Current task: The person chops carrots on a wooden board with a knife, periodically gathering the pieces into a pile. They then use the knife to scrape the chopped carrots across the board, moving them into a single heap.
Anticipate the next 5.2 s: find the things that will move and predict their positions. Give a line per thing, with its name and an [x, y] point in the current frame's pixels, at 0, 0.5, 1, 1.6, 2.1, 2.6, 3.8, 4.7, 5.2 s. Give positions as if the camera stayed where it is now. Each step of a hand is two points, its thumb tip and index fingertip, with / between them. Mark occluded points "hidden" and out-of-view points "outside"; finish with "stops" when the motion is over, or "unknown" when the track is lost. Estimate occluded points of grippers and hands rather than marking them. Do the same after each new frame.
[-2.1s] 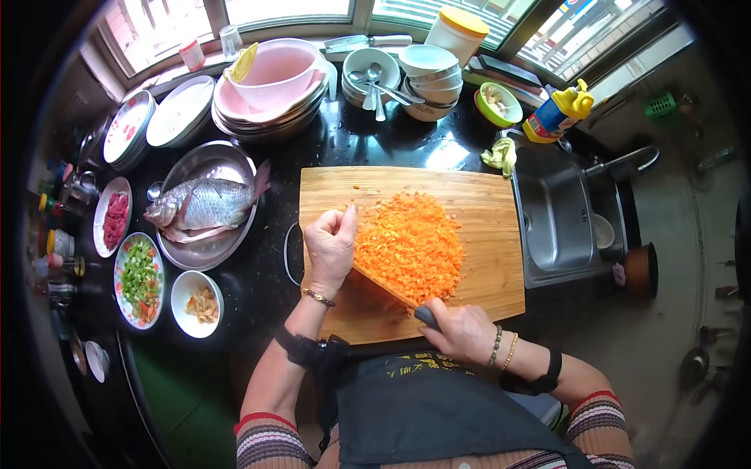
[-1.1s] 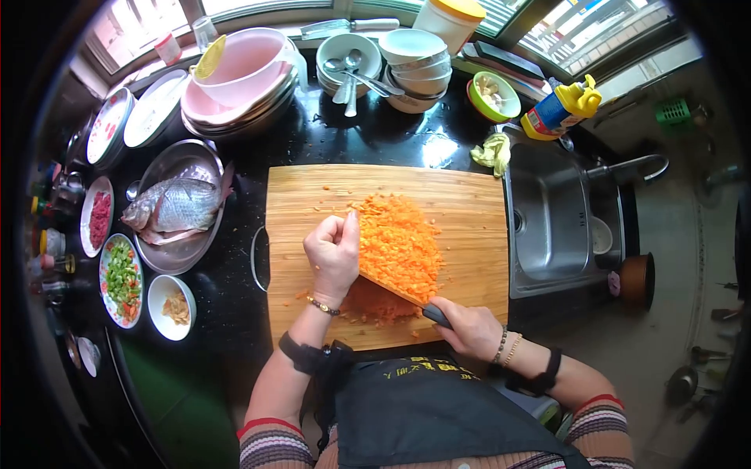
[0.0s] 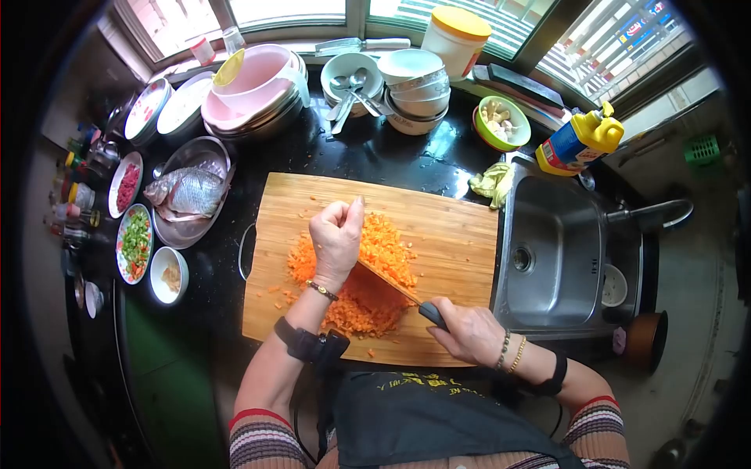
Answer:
cleaver with dark handle: [391, 285] [416, 277] [412, 275] [397, 278] [374, 280] [354, 283] [321, 292] [304, 291] [292, 300]
left hand: [360, 199]/[355, 226] [412, 187]/[397, 212] [417, 188]/[403, 211] [400, 192]/[388, 216] [373, 181]/[363, 207] [354, 192]/[343, 217] [322, 204]/[314, 226] [304, 197]/[298, 221] [289, 205]/[287, 229]
right hand: [434, 328]/[439, 308] [443, 328]/[451, 310] [431, 329]/[444, 313] [412, 332]/[425, 311] [395, 337]/[406, 315] [373, 336]/[384, 314] [340, 339]/[352, 316] [326, 338]/[339, 318] [317, 351]/[327, 329]

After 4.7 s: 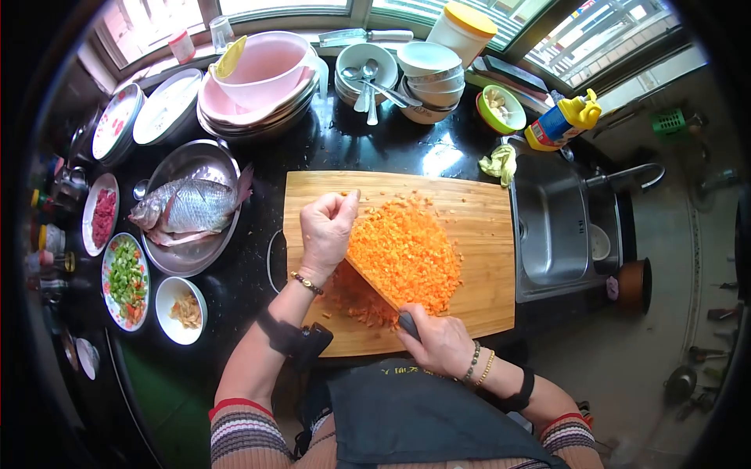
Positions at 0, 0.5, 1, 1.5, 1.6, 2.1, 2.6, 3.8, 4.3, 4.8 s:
cleaver with dark handle: [372, 291] [365, 302] [363, 311] [363, 314] [359, 305] [348, 308] [356, 329] [422, 335] [426, 326] [455, 341]
left hand: [356, 192]/[350, 219] [346, 202]/[343, 229] [339, 220]/[334, 245] [338, 228]/[334, 250] [316, 223]/[316, 238] [270, 250]/[275, 255] [319, 249]/[324, 264] [357, 286]/[366, 297] [348, 289]/[361, 298] [391, 317]/[404, 326]
right hand: [401, 333]/[408, 310] [398, 348]/[402, 323] [394, 350]/[396, 325] [396, 353]/[399, 333] [399, 353]/[401, 329] [391, 356]/[396, 336] [395, 363]/[396, 342] [469, 343]/[458, 323] [470, 327]/[472, 309] [499, 338]/[493, 322]

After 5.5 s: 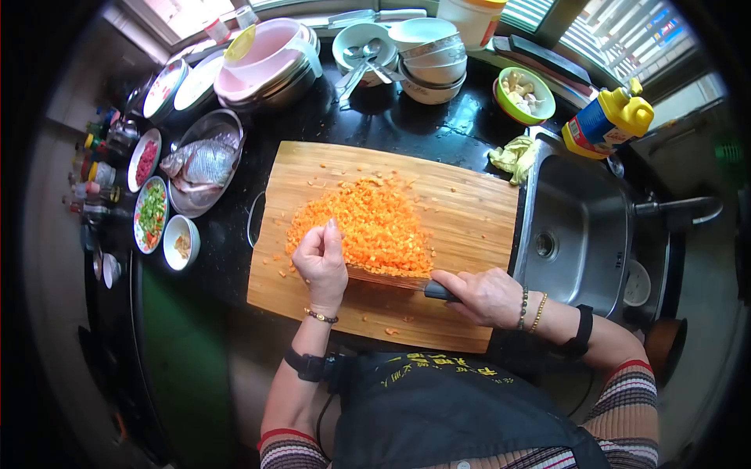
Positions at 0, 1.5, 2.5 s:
cleaver with dark handle: [386, 279] [404, 268] [359, 249]
pile of chopped carrots: [365, 232] [378, 249] [378, 249]
left hand: [330, 221]/[340, 238] [459, 199]/[439, 210] [408, 168]/[390, 183]
right hand: [454, 306]/[440, 274] [387, 330]/[417, 307] [347, 317]/[374, 290]

